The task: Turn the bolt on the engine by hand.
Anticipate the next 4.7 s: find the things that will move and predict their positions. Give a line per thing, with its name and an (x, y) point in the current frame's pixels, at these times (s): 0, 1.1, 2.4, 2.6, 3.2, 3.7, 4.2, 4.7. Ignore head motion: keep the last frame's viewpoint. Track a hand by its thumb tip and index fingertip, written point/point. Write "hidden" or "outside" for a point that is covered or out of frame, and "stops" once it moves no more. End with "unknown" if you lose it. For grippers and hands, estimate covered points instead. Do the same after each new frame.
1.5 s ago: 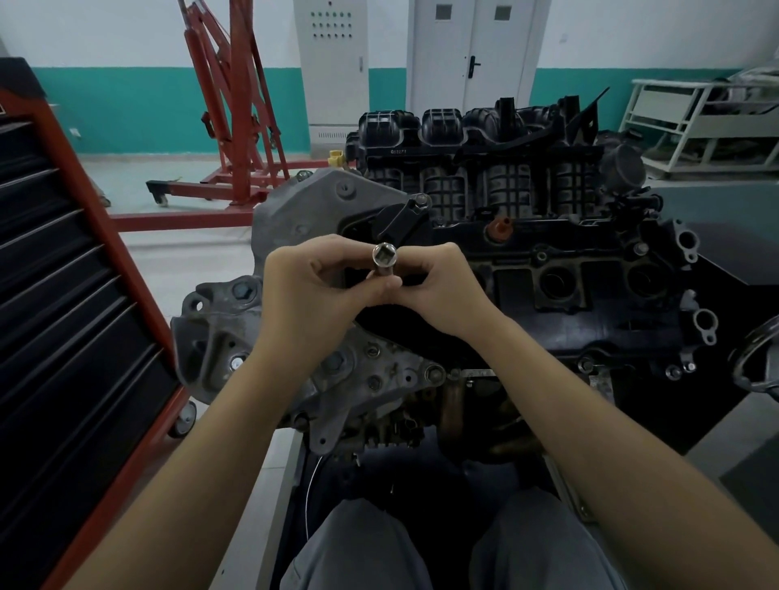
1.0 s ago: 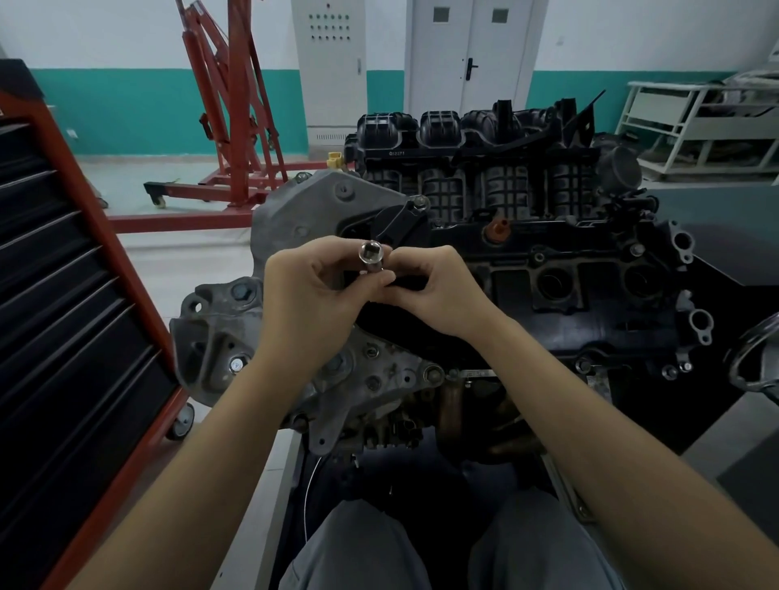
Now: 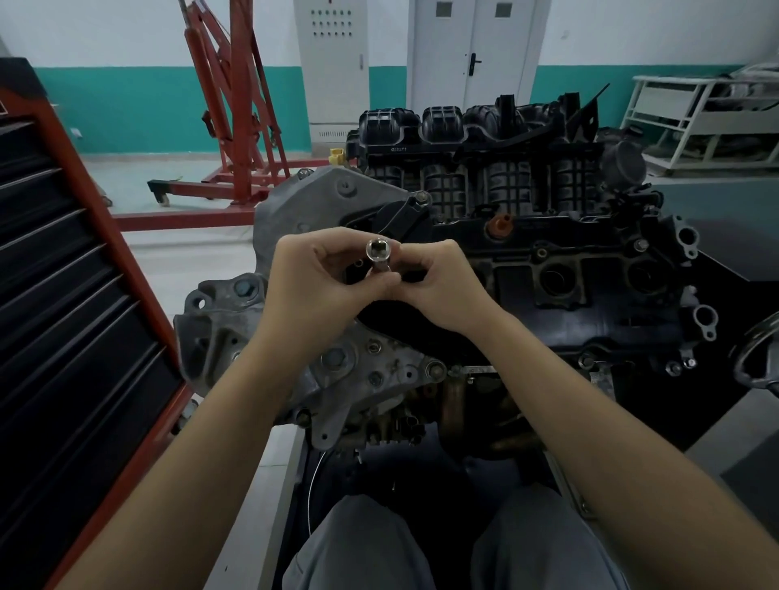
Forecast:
chrome socket extension bar: (379, 254) (389, 247) (384, 251) (389, 249) (388, 251) (393, 260) (386, 259) (390, 251)
left hand: (397, 280)/(394, 245) (397, 272)/(395, 233) (399, 276)/(398, 233) (406, 271)/(397, 239) (398, 274)/(404, 234) (413, 274)/(407, 240) (406, 272)/(397, 239) (404, 271)/(400, 226)
right hand: (373, 289)/(371, 274) (375, 286)/(368, 266) (375, 285)/(371, 270) (374, 284)/(373, 268) (375, 285)/(365, 265) (373, 287)/(371, 276) (372, 289)/(367, 270) (373, 288)/(361, 261)

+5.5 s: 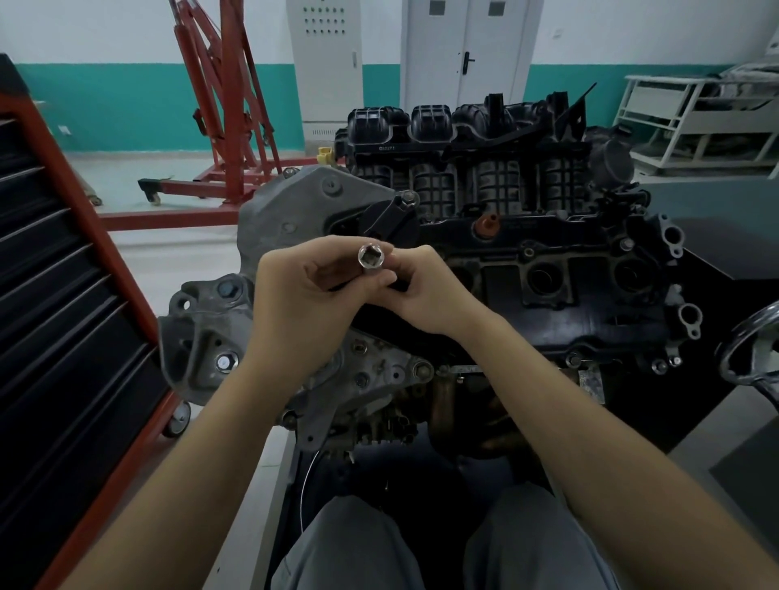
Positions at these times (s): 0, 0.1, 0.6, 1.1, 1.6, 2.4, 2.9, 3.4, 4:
right hand: (357, 289)/(344, 260) (357, 287)/(344, 255) (362, 286)/(357, 268) (357, 291)/(356, 272) (358, 288)/(346, 262) (359, 286)/(350, 263) (359, 284)/(348, 252) (364, 285)/(357, 267) (358, 289)/(352, 270)

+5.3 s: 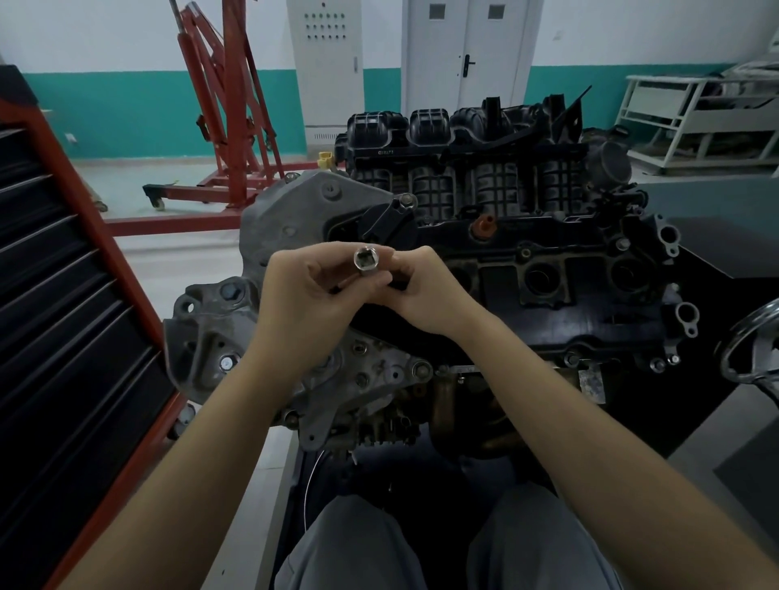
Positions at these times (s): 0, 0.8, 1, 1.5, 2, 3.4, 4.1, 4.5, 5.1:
left hand: (385, 276)/(393, 246) (383, 276)/(390, 242) (396, 280)/(384, 251) (390, 278)/(388, 248) (384, 281)/(397, 244) (391, 284)/(382, 258) (387, 286)/(385, 257) (389, 281)/(383, 254) (392, 275)/(382, 245)

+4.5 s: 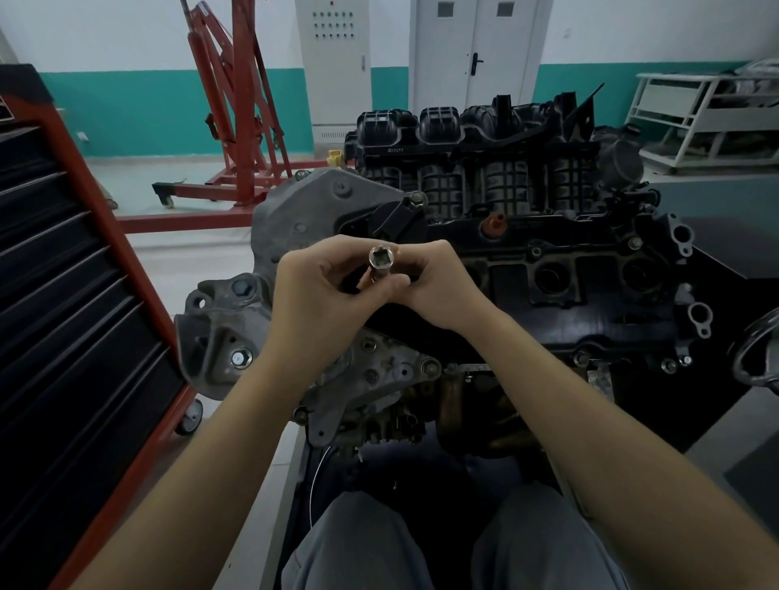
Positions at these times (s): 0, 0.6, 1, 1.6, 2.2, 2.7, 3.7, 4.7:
left hand: (400, 278)/(394, 252) (403, 273)/(394, 242) (393, 268)/(391, 234) (403, 279)/(399, 243) (399, 273)/(389, 243) (401, 271)/(392, 234) (399, 274)/(397, 236) (401, 274)/(388, 249)
right hand: (368, 290)/(362, 276) (368, 289)/(362, 271) (368, 289)/(361, 268) (367, 286)/(362, 271) (366, 289)/(364, 275) (367, 287)/(354, 269) (367, 285)/(356, 254) (366, 288)/(361, 280)

